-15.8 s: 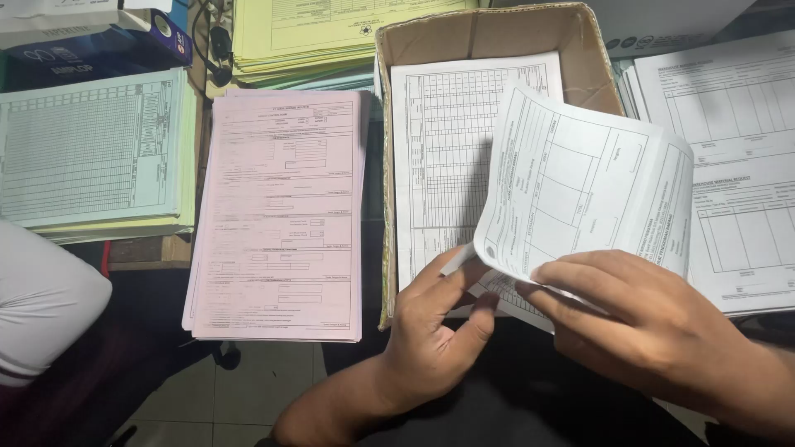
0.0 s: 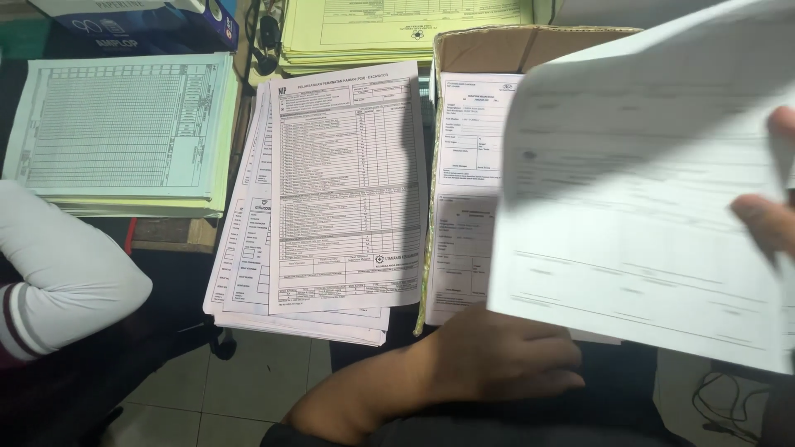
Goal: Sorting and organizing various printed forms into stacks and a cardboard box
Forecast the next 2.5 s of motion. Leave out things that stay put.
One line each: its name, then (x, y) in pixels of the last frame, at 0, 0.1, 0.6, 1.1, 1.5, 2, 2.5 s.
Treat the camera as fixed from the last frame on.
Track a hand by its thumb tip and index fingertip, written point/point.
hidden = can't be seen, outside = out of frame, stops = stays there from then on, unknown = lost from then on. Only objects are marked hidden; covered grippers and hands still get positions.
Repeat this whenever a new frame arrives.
open cardboard box: (534, 174) (534, 174) (534, 174) (568, 182) stops
white two-part form with round logos: (652, 192) (591, 174) (528, 204) stops
left hand: (578, 379)/(569, 362) (576, 415)/(563, 402) (548, 343)/(566, 337) (464, 378)/(456, 359) (450, 338)/(441, 222) (419, 272)/(422, 231) (414, 317)/(415, 253)
right hand: (732, 199)/(769, 119) (668, 234)/(682, 134) (627, 257)/(621, 185) outside/(755, 192) (697, 317)/(663, 269) outside outside

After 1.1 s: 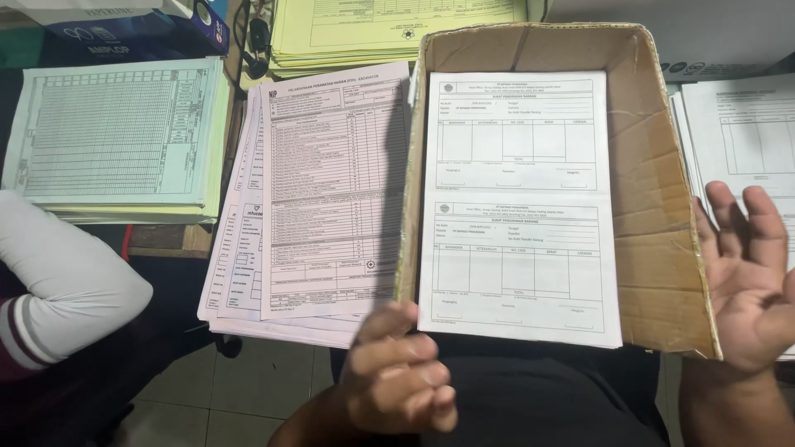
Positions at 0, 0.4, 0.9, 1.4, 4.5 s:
pink checklist form: (335, 189) (335, 189) (335, 189) (335, 189) (540, 202)
white warehouse material receipt form: (752, 174) (752, 174) (752, 174) (752, 174) (720, 219)
left hand: (445, 393)/(437, 373) (423, 357)/(422, 232) (405, 280)/(408, 239) (404, 324)/(404, 260) (616, 370)/(626, 323)
right hand: outside/(751, 195) (694, 321)/(661, 271) outside outside (737, 287)/(718, 292)

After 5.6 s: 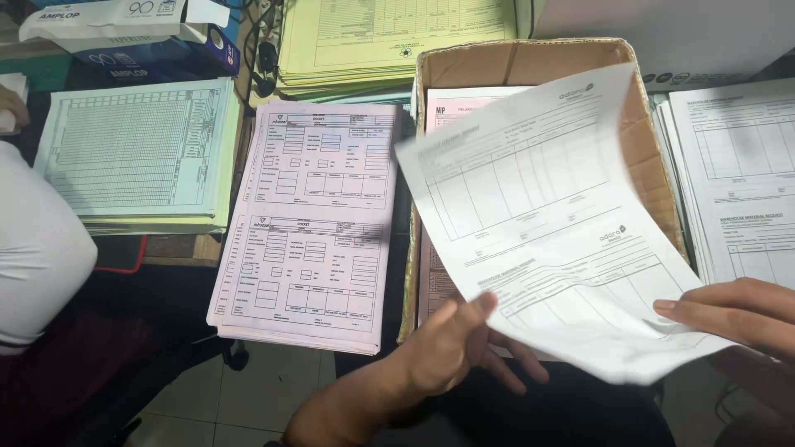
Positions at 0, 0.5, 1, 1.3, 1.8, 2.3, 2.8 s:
white warehouse material receipt form: (553, 230) (525, 220) (516, 210) (520, 204) stops
left hand: (491, 292)/(549, 334) (518, 340)/(519, 314) outside outside/(433, 434) (410, 329)/(428, 228) (399, 350)/(411, 227) (359, 267)/(342, 238)
right hand: (713, 349)/(664, 303) (623, 340)/(584, 314) (553, 382)/(509, 315) (546, 383)/(518, 304) (727, 244)/(642, 189) (713, 263)/(652, 191) (725, 143)/(748, 123)

